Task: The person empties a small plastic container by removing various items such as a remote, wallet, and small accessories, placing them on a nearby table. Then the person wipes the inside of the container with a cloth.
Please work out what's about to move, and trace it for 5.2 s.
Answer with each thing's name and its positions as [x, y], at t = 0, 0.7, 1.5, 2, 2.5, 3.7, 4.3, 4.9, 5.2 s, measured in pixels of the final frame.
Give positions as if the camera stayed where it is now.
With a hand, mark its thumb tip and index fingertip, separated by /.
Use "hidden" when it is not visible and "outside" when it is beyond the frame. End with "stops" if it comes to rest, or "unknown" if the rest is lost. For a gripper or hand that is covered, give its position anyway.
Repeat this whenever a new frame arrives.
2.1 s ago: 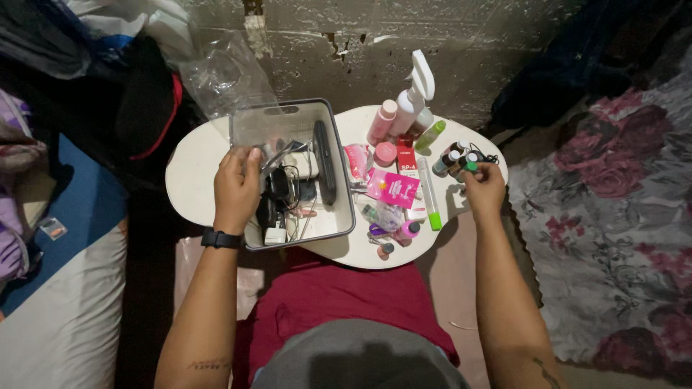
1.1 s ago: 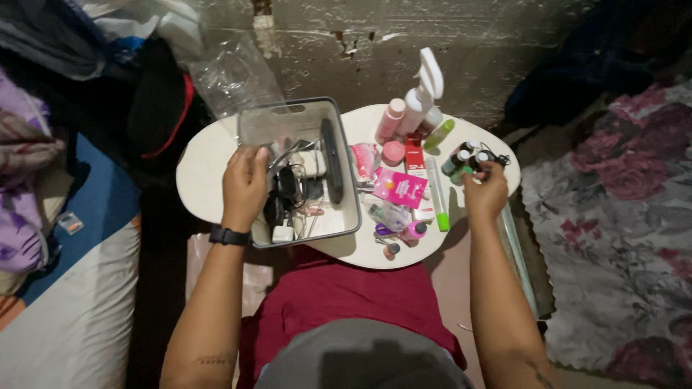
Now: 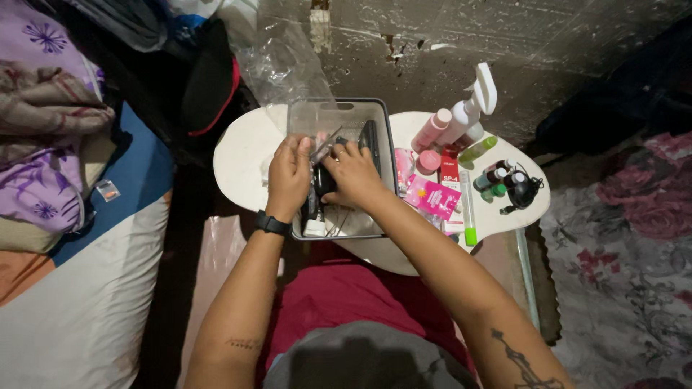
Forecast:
black earbud case: [323, 178] [484, 167] [522, 214] [516, 213] [521, 212] stops
thin-framed eyeglasses: [339, 186] [339, 186] [339, 186] [339, 186] [339, 186] [330, 185] [364, 200] [429, 181] [436, 179]
right hand: [327, 203]/[325, 160] [472, 190]/[497, 152] [503, 218]/[534, 216] [522, 208]/[551, 206] [407, 167]/[404, 153] [336, 178]/[332, 166] [385, 197]/[385, 187] [446, 194]/[442, 188] [457, 196]/[453, 189]

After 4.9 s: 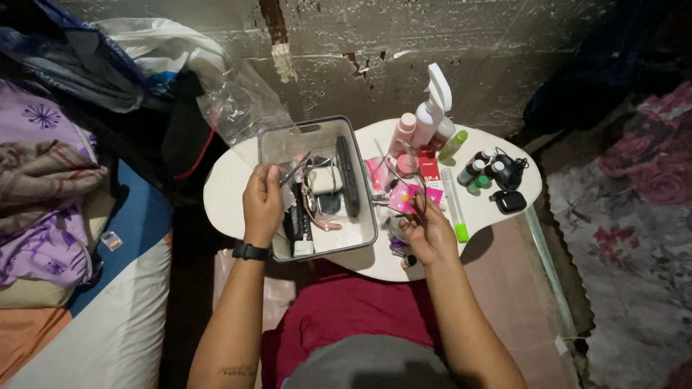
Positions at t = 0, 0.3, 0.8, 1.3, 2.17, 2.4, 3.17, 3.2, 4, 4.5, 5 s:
clear plastic bag: [249, 110] [251, 111] [249, 112] [246, 114] [243, 115] [244, 116] [246, 115] [247, 114] [252, 114] [257, 115] [264, 114]
thin-framed eyeglasses: [404, 190] [411, 187] [439, 196] [387, 190] [380, 188] hidden hidden hidden [376, 183] stops
black zip wallet: [347, 176] [347, 176] [347, 176] [347, 176] [347, 176] [347, 176] [338, 170] [338, 171] [432, 179] [478, 203] [441, 187]
right hand: [424, 200]/[420, 195] [436, 199]/[431, 193] [467, 202]/[462, 200] [397, 202]/[401, 201] [381, 197]/[383, 189] [347, 186]/[349, 178] [340, 191]/[350, 186] [340, 190]/[350, 186] [462, 190]/[467, 194] [507, 216]/[505, 219] [472, 197]/[467, 199]

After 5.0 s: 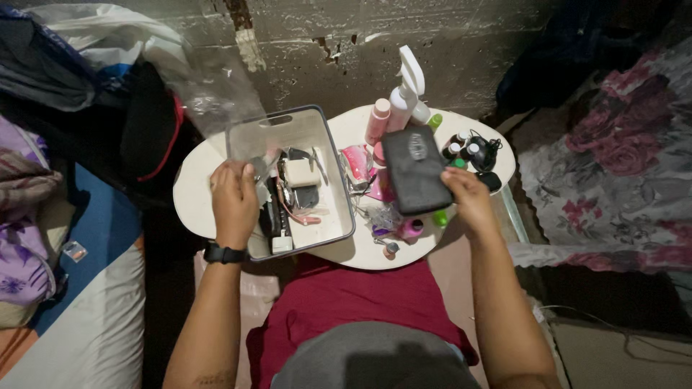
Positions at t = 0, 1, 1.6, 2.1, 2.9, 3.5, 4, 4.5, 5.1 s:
grey-rimmed plastic container: [291, 183] [248, 193] [245, 191] [267, 225] [303, 270] [303, 268] [300, 281] [298, 259] [303, 251]
clear plastic bag: [224, 103] [189, 133] [191, 133] [214, 175] [254, 168] [235, 167] [246, 176] [264, 166] [264, 166]
black zip wallet: [416, 170] [316, 156] [314, 158] stops
left hand: [250, 168]/[248, 168] [202, 187]/[201, 185] [198, 191]/[198, 186] [218, 240]/[220, 230] [252, 210]/[258, 213] [224, 193]/[198, 168] [247, 221]/[245, 206] [238, 213]/[236, 204] [255, 186]/[253, 185]
right hand: [447, 178]/[442, 180] [332, 157]/[344, 161] [332, 166]/[338, 161] [314, 201]/[318, 187] [335, 226]/[331, 210] [336, 221]/[338, 208] [332, 229]/[336, 220] [327, 209]/[328, 199] [301, 223]/[295, 217]

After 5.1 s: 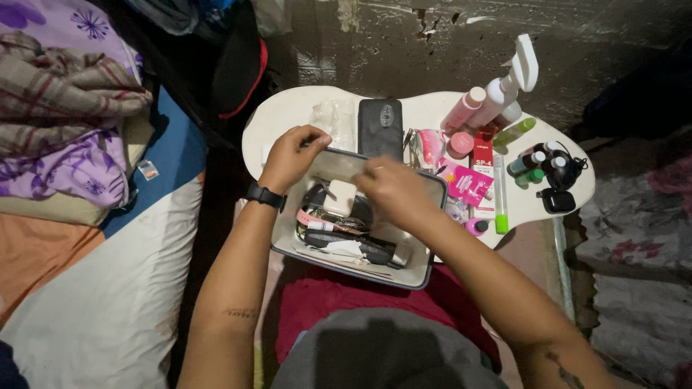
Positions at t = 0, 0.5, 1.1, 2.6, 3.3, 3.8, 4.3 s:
cream square case: [341, 198] [338, 200] [356, 201] [543, 199] [536, 201] stops
left hand: [329, 141]/[324, 140] [328, 144]/[323, 143] [329, 145]/[323, 150] [323, 142]/[317, 149] stops
right hand: [365, 189]/[359, 181] [350, 198]/[328, 192] [362, 204]/[357, 194] [524, 204]/[564, 206] [511, 174]/[526, 163] [362, 229]/[355, 221] [357, 236]/[357, 227]

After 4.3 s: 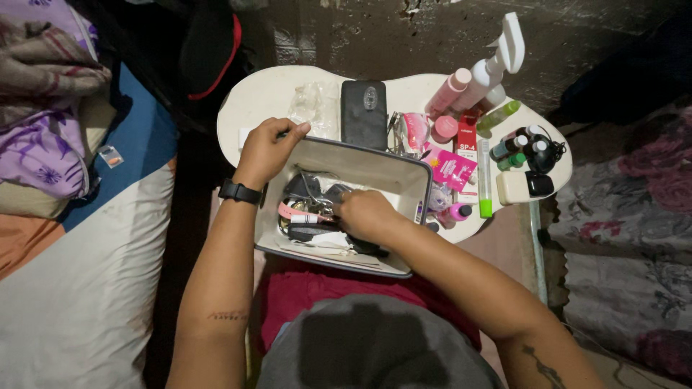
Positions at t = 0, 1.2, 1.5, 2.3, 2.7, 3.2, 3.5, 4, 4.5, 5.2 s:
pink-strapped smartwatch: [319, 217] [341, 212] [386, 193] [569, 156] [543, 151] [542, 142] [536, 153] stops
right hand: [343, 222]/[342, 214] [356, 205]/[361, 202] [409, 190]/[405, 188] [583, 161]/[580, 163] [552, 162]/[557, 165] [548, 164]/[556, 166] [532, 134]/[539, 131] [381, 201]/[378, 185] [390, 240]/[387, 228] [386, 237]/[386, 220]

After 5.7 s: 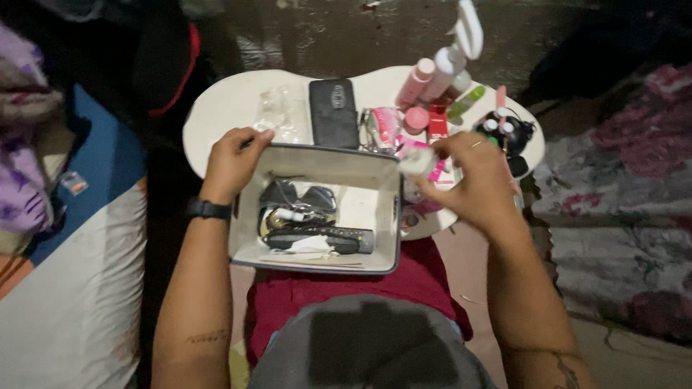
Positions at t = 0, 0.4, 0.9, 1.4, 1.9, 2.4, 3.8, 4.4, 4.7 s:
white charger plug: [416, 162] [552, 136] [541, 150] [534, 150] stops
long black pouch: [313, 243] [313, 243] [313, 243] [313, 243] [313, 243] [313, 243] [314, 220] [343, 101] [306, 117]
right hand: [418, 182]/[435, 154] [544, 140]/[563, 136] [534, 153]/[556, 149] [540, 147]/[558, 145] [393, 172]/[403, 168] [326, 231]/[314, 218] [322, 228]/[333, 203] [370, 91]/[373, 97] [321, 100]/[336, 114]

